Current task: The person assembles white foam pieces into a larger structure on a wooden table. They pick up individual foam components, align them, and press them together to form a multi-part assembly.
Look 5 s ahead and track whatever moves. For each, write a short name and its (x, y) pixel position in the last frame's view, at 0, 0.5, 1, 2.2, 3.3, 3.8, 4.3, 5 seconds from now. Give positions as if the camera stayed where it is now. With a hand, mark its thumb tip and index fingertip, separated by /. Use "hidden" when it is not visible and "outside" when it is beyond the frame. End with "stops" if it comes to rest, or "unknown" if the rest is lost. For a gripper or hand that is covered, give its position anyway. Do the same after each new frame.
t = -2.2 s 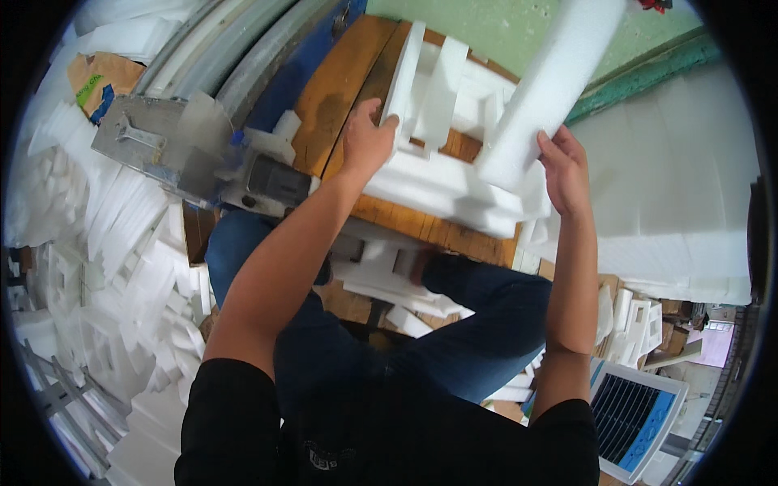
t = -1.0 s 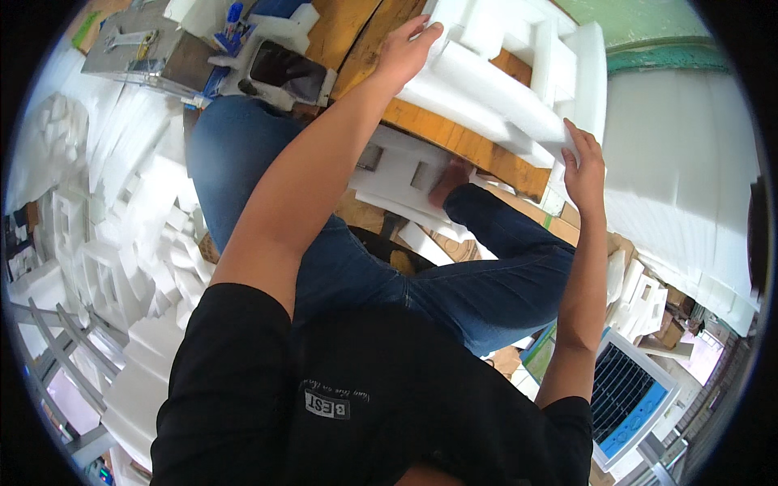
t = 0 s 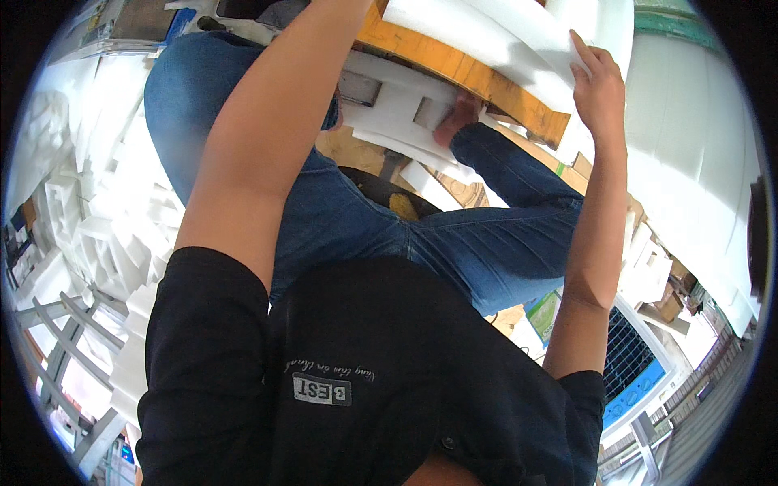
long white foam strip: (517, 18) (517, 18) (537, 35) (542, 57) (492, 6) (496, 16) (498, 19) (509, 27)
white foam frame assembly: (571, 18) (547, 27) (536, 6) (558, 16) (558, 16) (516, 39) (532, 40) (539, 38)
left hand: outside outside outside (554, 43)/(579, 53) (556, 55)/(577, 58) (567, 56)/(586, 57) (488, 4)/outside (496, 0)/outside
right hand: (578, 64)/(568, 31) (568, 50)/(561, 20) (623, 78)/(635, 60) (604, 61)/(608, 46) (611, 70)/(616, 58) (609, 72)/(615, 60) (553, 52)/(568, 30) (554, 54)/(571, 37)

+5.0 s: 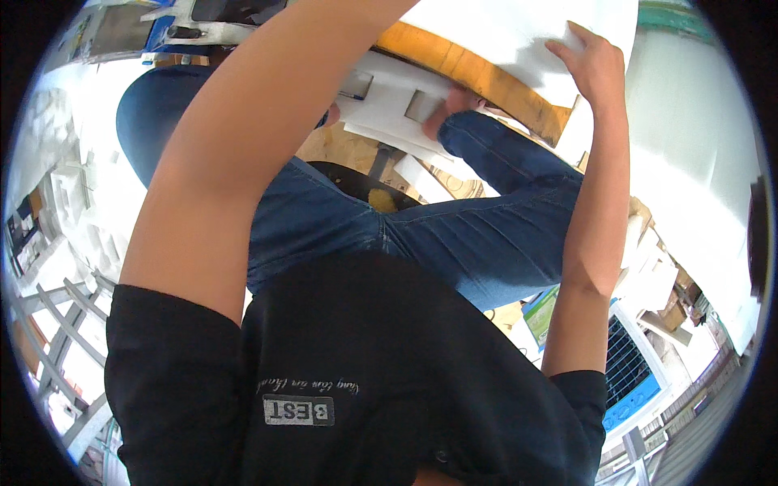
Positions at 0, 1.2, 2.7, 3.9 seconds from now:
long white foam strip: (498, 15) outside outside (493, 9)
white foam frame assembly: (529, 24) outside (551, 17) outside
right hand: (549, 43)/(569, 25) outside outside outside

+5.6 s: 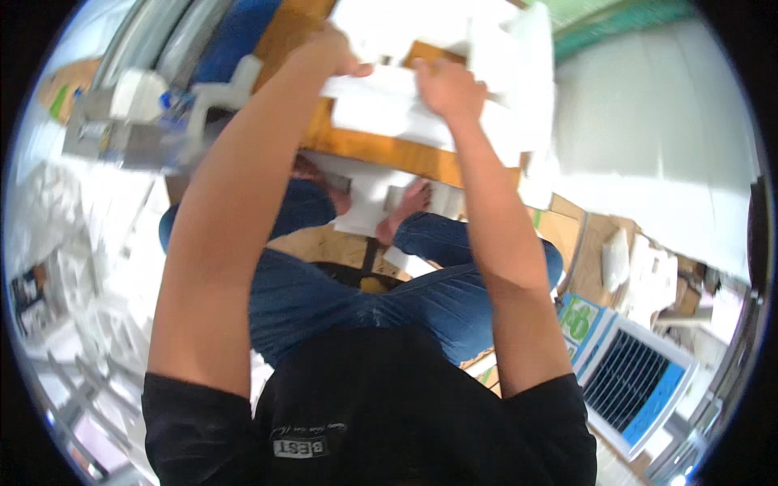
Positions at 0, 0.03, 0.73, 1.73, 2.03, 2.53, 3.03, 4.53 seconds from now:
long white foam strip: (411, 87) (408, 85) (437, 96) (441, 96) (434, 96) (439, 95) (438, 94) (423, 84)
white foam frame assembly: (438, 49) (438, 47) (459, 50) (456, 54) (452, 53) (453, 52) (451, 50) (444, 55)
left hand: (371, 72)/(331, 30) (366, 73)/(327, 27) (343, 68)/(305, 18) (344, 65)/(312, 15) (342, 68)/(313, 19) (354, 70)/(308, 19) (358, 69)/(311, 19) (380, 61)/(326, 12)
right hand: (426, 65)/(440, 73) (423, 64)/(437, 73) (498, 116)/(553, 125) (501, 126)/(529, 130) (512, 123)/(528, 132) (514, 120)/(529, 137) (517, 122)/(534, 132) (472, 73)/(483, 63)

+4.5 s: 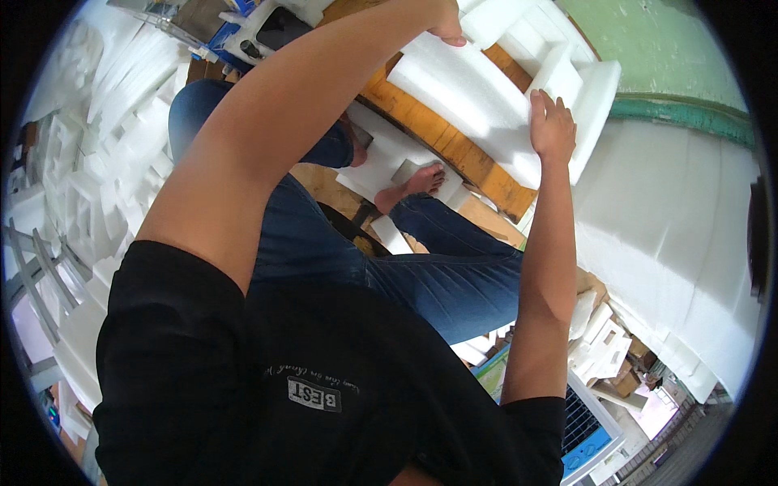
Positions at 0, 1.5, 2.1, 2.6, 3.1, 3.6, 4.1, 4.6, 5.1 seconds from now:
long white foam strip: (486, 83) (492, 83) (491, 93) (489, 90) (488, 92) (490, 94) (490, 92) (500, 107) (495, 98)
left hand: (459, 44)/outside (461, 32)/outside (455, 27)/outside (450, 26)/outside (450, 25)/outside (456, 26)/outside (459, 22)/outside (430, 20)/outside (432, 13)/outside
right hand: (534, 94)/(544, 91) (538, 94)/(544, 97) (480, 37)/(491, 46) (477, 40)/(490, 48) (477, 39)/(489, 51) (481, 39)/(492, 50) (480, 39)/(492, 48) (466, 39)/(474, 55) (464, 36)/(470, 47)

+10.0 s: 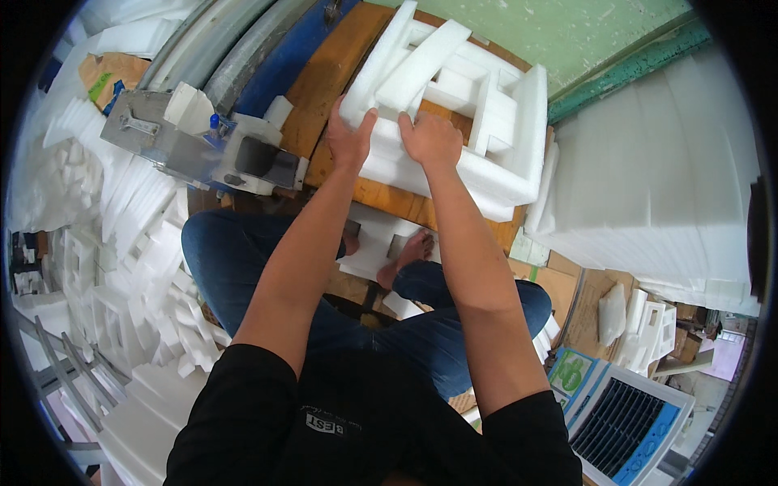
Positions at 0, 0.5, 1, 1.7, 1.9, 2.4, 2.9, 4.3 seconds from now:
long white foam strip: (447, 158) (447, 159) (437, 157) (435, 161) (432, 162) (439, 163) (439, 151) (423, 135)
white foam frame assembly: (450, 112) (450, 112) (454, 115) (465, 118) (464, 118) (460, 119) (447, 116) (421, 121)
white foam strip: (422, 63) (422, 63) (422, 63) (425, 66) (429, 68) (417, 73) (425, 65) (394, 74)
left hand: (376, 112)/(345, 98) (376, 112)/(346, 98) (360, 109)/(335, 97) (334, 108)/(321, 104) (329, 108)/(317, 104) (338, 112)/(330, 107) (367, 114)/(341, 103) (399, 106)/(366, 93)
right hand: (404, 117)/(420, 131) (404, 118)/(420, 130) (438, 145)/(467, 133) (498, 178)/(522, 182) (501, 182)/(524, 184) (508, 185)/(527, 186) (524, 178)/(547, 175) (436, 76)/(450, 76)

